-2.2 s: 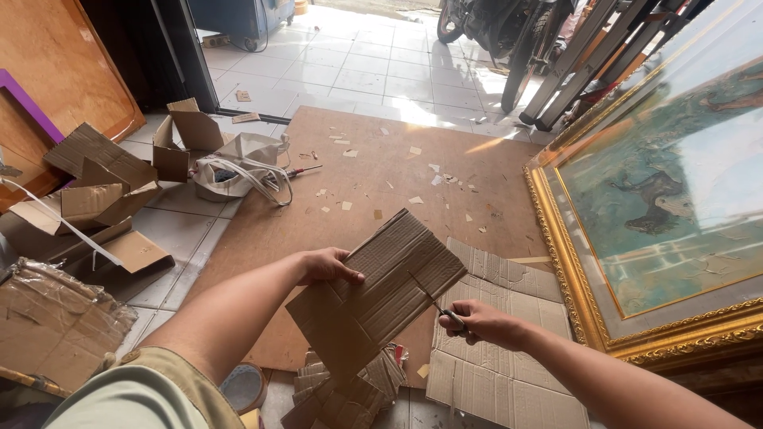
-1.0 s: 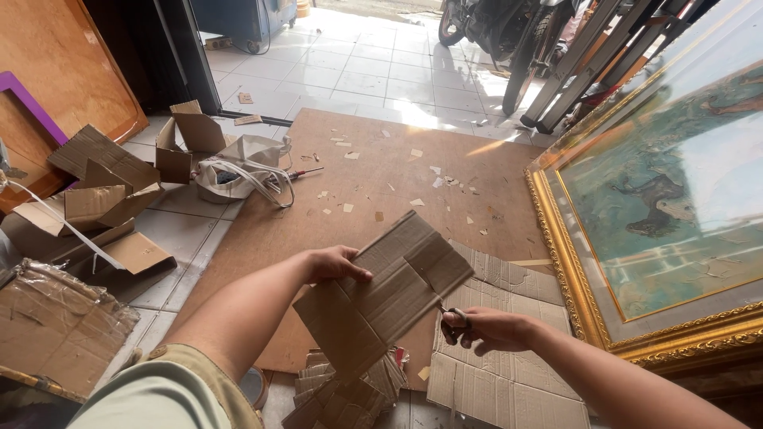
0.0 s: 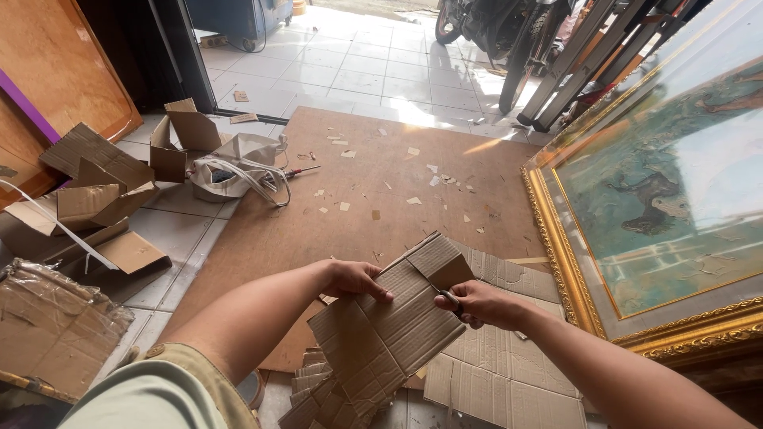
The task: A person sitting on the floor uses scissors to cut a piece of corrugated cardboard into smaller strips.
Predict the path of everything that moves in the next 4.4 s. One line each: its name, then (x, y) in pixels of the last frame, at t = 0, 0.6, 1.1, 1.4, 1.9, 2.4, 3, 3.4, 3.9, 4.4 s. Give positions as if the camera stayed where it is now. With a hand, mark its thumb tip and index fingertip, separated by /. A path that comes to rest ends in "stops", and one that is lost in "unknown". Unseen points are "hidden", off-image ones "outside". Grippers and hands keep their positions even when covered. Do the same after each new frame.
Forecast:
black-handled scissors: (449, 298) (447, 308) (445, 310) (434, 310) (432, 301) (452, 297) (484, 303) (528, 305) (691, 399) (410, 426)
corrugated cardboard piece: (387, 322) (383, 334) (378, 344) (378, 356) (371, 344) (369, 311) (405, 281) (417, 261) (462, 299) (335, 335)
left hand: (389, 299)/(389, 290) (389, 307)/(388, 300) (385, 312)/(385, 304) (389, 325)/(389, 315) (380, 310)/(380, 300) (370, 277)/(365, 271) (385, 255)/(370, 245) (375, 261)/(366, 260) (426, 316)/(425, 305) (319, 378)/(331, 373)
right hand: (437, 302)/(455, 308) (433, 313)/(453, 318) (431, 311)/(442, 322) (431, 309)/(441, 323) (421, 312)/(429, 319) (441, 310)/(451, 300) (475, 315)/(485, 320) (543, 327)/(553, 320) outside outside

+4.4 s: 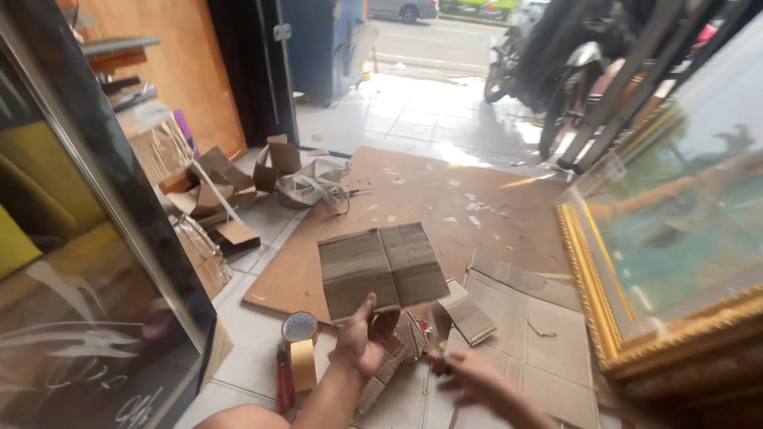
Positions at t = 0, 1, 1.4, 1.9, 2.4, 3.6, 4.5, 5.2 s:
corrugated cardboard piece: (381, 271) (412, 283) (408, 285) (411, 288) (408, 288) (409, 289) (406, 288) (417, 293)
left hand: (367, 298)/(376, 299) (400, 308)/(408, 312) (395, 308)/(404, 309) (398, 312)/(405, 314) (397, 311)/(404, 312) (397, 312)/(405, 314) (396, 312)/(402, 313) (407, 317)/(414, 322)

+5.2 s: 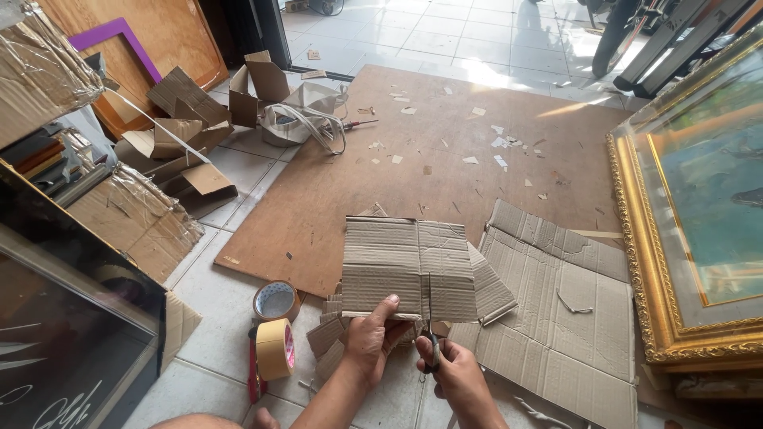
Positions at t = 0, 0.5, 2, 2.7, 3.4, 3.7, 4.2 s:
black-handled scissors: (432, 336) (435, 334) (444, 329) (442, 330) (444, 327) (457, 322) (458, 320)
corrugated cardboard piece: (408, 269) (415, 275) (422, 282) (395, 261) (420, 280) (430, 284) (433, 289)
left hand: (392, 300)/(402, 305) (395, 304)/(404, 309) (404, 312)/(412, 317) (392, 299)/(402, 304) (403, 308)/(413, 314) (413, 314)/(422, 324) (414, 320)/(423, 328)
right hand: (422, 340)/(422, 358) (426, 336)/(425, 354) (438, 328)/(434, 351) (448, 330)/(439, 363) (446, 328)/(433, 363) (456, 320)/(445, 354) (453, 320)/(447, 349)

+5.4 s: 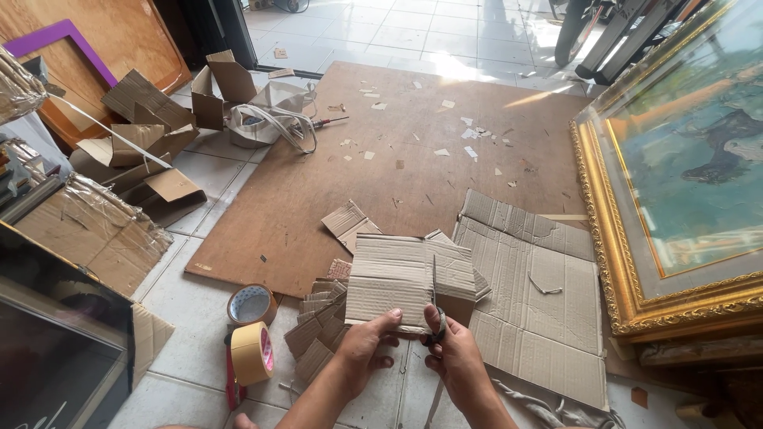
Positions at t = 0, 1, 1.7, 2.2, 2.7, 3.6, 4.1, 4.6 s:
black-handled scissors: (434, 310) (448, 307) (453, 308) (437, 313) (447, 302) (396, 336) stops
corrugated cardboard piece: (408, 282) (418, 292) (409, 292) (369, 278) (389, 284) (382, 280) (382, 280) (376, 286)
left hand: (394, 312)/(406, 324) (402, 323)/(404, 341) (409, 330)/(401, 353) (374, 312)/(382, 316) (368, 314)/(358, 292) (345, 297)/(340, 282) (351, 298)/(338, 281) (364, 306)/(333, 284)
right hand: (433, 311)/(425, 331) (444, 304)/(439, 331) (449, 302)/(449, 329) (432, 309)/(423, 335) (429, 316)/(428, 309) (385, 345)/(388, 364) (386, 339)/(391, 364) (384, 345)/(400, 370)

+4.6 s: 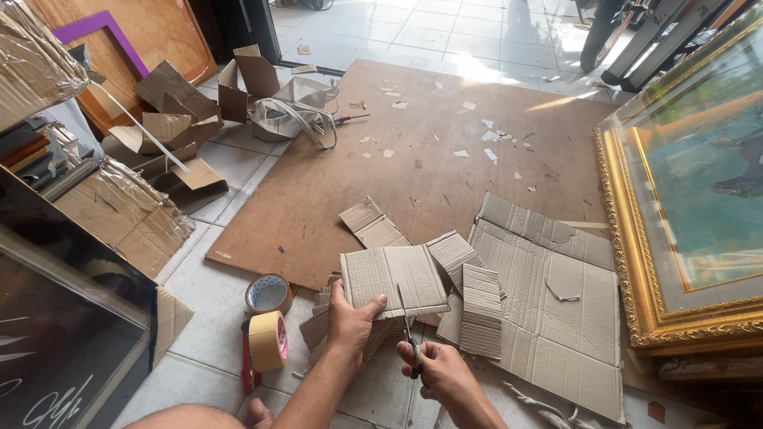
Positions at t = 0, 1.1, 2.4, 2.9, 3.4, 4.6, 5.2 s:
black-handled scissors: (409, 336) (422, 331) (418, 332) (429, 323) (433, 325) (439, 323) (442, 315)
corrugated cardboard piece: (393, 282) (410, 289) (400, 281) (395, 266) (419, 292) (425, 297) (421, 309)
left hand: (381, 301)/(351, 278) (395, 310)/(372, 286) (385, 303)/(368, 276) (382, 293)/(369, 269) (409, 317)/(397, 295) (414, 322)/(405, 305) (421, 332)/(408, 313)
right hand: (399, 341)/(414, 367) (413, 331)/(414, 353) (416, 338)/(414, 365) (436, 333)/(433, 365) (429, 326)/(424, 345) (431, 330)/(436, 358) (434, 318)/(444, 345)

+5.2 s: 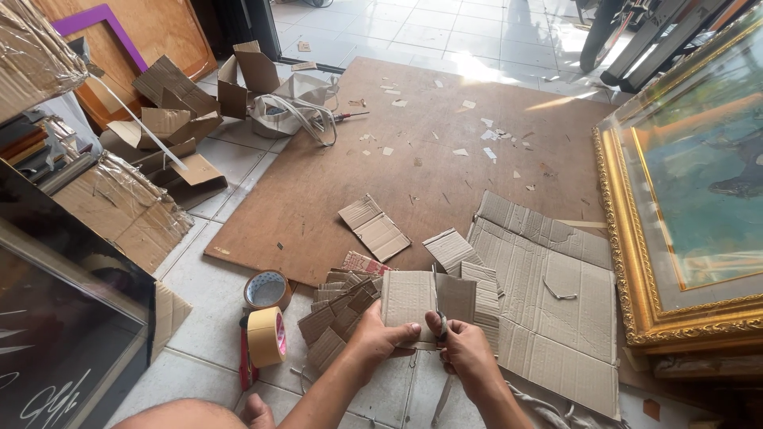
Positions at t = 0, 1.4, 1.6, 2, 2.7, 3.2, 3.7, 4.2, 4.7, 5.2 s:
black-handled scissors: (438, 312) (451, 315) (464, 318) (504, 306) (454, 318) (452, 316) (444, 311) (467, 313) (474, 320) (528, 262)
corrugated cardboard piece: (417, 306) (423, 332) (426, 323) (352, 289) (347, 313) stops
creased cardboard strip: (484, 305) (484, 305) (484, 305) (484, 305) (447, 303) (444, 302) (439, 288) (454, 282) (348, 284) (349, 283)
left hand: (417, 329)/(404, 310) (416, 349)/(404, 319) (407, 329)/(392, 292) (364, 297)/(348, 272) (425, 357)/(418, 326) (425, 350)/(420, 328) (420, 343)/(423, 315) (422, 332)/(429, 304) (330, 318)/(326, 311) (394, 322)/(393, 311)
right hand: (430, 315)/(440, 342) (435, 324)/(453, 324) (459, 311)/(465, 312) (482, 312)/(509, 317) (440, 323)/(452, 325) (440, 318)/(449, 317) (434, 321)/(445, 315) (456, 316)/(458, 315) (462, 319)/(465, 322) (507, 258)/(520, 258)

